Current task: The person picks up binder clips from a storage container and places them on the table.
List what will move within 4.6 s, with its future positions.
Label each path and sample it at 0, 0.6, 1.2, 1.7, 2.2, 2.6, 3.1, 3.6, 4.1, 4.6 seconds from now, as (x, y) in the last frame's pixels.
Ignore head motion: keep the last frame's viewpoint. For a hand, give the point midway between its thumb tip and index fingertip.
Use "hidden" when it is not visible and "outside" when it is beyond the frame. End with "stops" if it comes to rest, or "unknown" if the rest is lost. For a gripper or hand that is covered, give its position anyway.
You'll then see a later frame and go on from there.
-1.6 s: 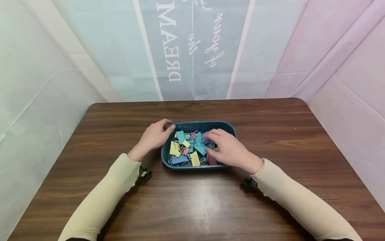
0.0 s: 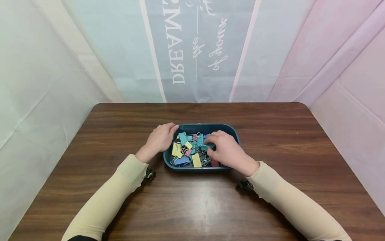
large teal binder clip: (207, 147) (214, 141) (249, 121) (248, 138) (246, 145) stops
right hand: (209, 147) (218, 139) (258, 118) (256, 135) (254, 151) (254, 152) (241, 136) (211, 151) (199, 163) (200, 162)

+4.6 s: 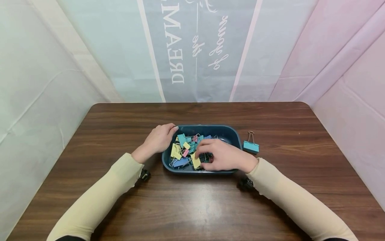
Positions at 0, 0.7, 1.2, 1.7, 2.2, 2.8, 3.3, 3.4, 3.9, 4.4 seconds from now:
large yellow binder clip: (196, 161) (213, 145) (253, 123) (260, 136) (258, 133) stops
right hand: (201, 164) (220, 150) (261, 127) (269, 139) (268, 139) (235, 141) (202, 149) (200, 149) (200, 152) (204, 147)

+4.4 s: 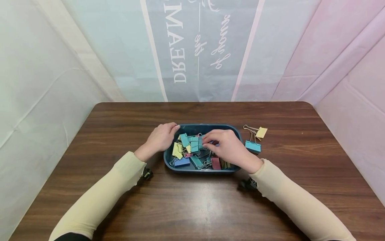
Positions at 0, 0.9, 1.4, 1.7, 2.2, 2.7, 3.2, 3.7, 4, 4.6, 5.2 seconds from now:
medium teal binder clip: (195, 144) (248, 127) (266, 140) (264, 142) (260, 145) stops
small yellow binder clip: (188, 149) (188, 149) (188, 149) (188, 149) (188, 149) (188, 149) (188, 149) (188, 149) (188, 149) (190, 154) (192, 156)
right hand: (206, 146) (261, 127) (278, 139) (277, 143) (274, 144) (266, 135) (214, 144) (193, 151) (191, 152) (190, 158) (192, 161)

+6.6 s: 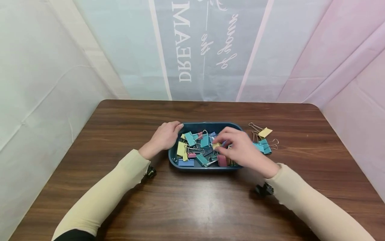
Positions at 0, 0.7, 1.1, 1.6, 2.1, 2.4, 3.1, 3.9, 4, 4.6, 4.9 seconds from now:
small yellow binder clip: (217, 145) (260, 137) (259, 139) stops
small pink binder clip: (192, 155) (192, 155) (192, 155) (192, 155) (192, 155) (192, 155) (192, 155) (194, 162) (194, 161) (195, 155) (212, 145)
right hand: (217, 148) (265, 138) (264, 140) (263, 138) (243, 135) (218, 143) (192, 158) (193, 165) (193, 164) (197, 157) (217, 147)

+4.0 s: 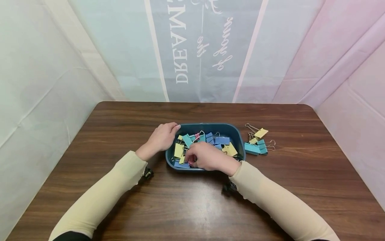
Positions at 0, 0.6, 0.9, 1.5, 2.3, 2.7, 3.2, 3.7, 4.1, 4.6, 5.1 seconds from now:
small pink binder clip: (191, 162) (192, 155) (208, 145) (261, 137) (259, 142) stops
small yellow binder clip: (182, 159) (182, 159) (182, 159) (182, 159) (182, 159) (182, 159) (182, 159) (182, 159) (183, 159) (183, 156) (199, 148)
right hand: (190, 165) (194, 158) (213, 148) (266, 139) (267, 144) (260, 137) (222, 143) (189, 158) (184, 162) (185, 158) (202, 151)

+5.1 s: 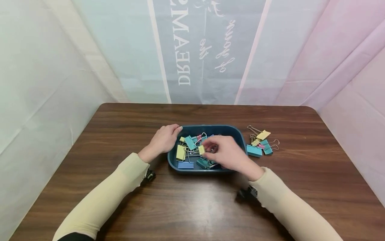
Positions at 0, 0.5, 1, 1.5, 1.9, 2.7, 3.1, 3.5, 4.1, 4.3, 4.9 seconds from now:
small yellow binder clip: (202, 150) (249, 140) (273, 142) (270, 141) (266, 150) stops
large blue binder clip: (186, 165) (186, 165) (186, 165) (186, 165) (186, 165) (186, 165) (186, 165) (186, 165) (186, 163) (186, 162) (196, 156)
right hand: (204, 152) (255, 142) (278, 144) (276, 144) (275, 143) (230, 147) (201, 163) (191, 166) (190, 165) (190, 163) (205, 155)

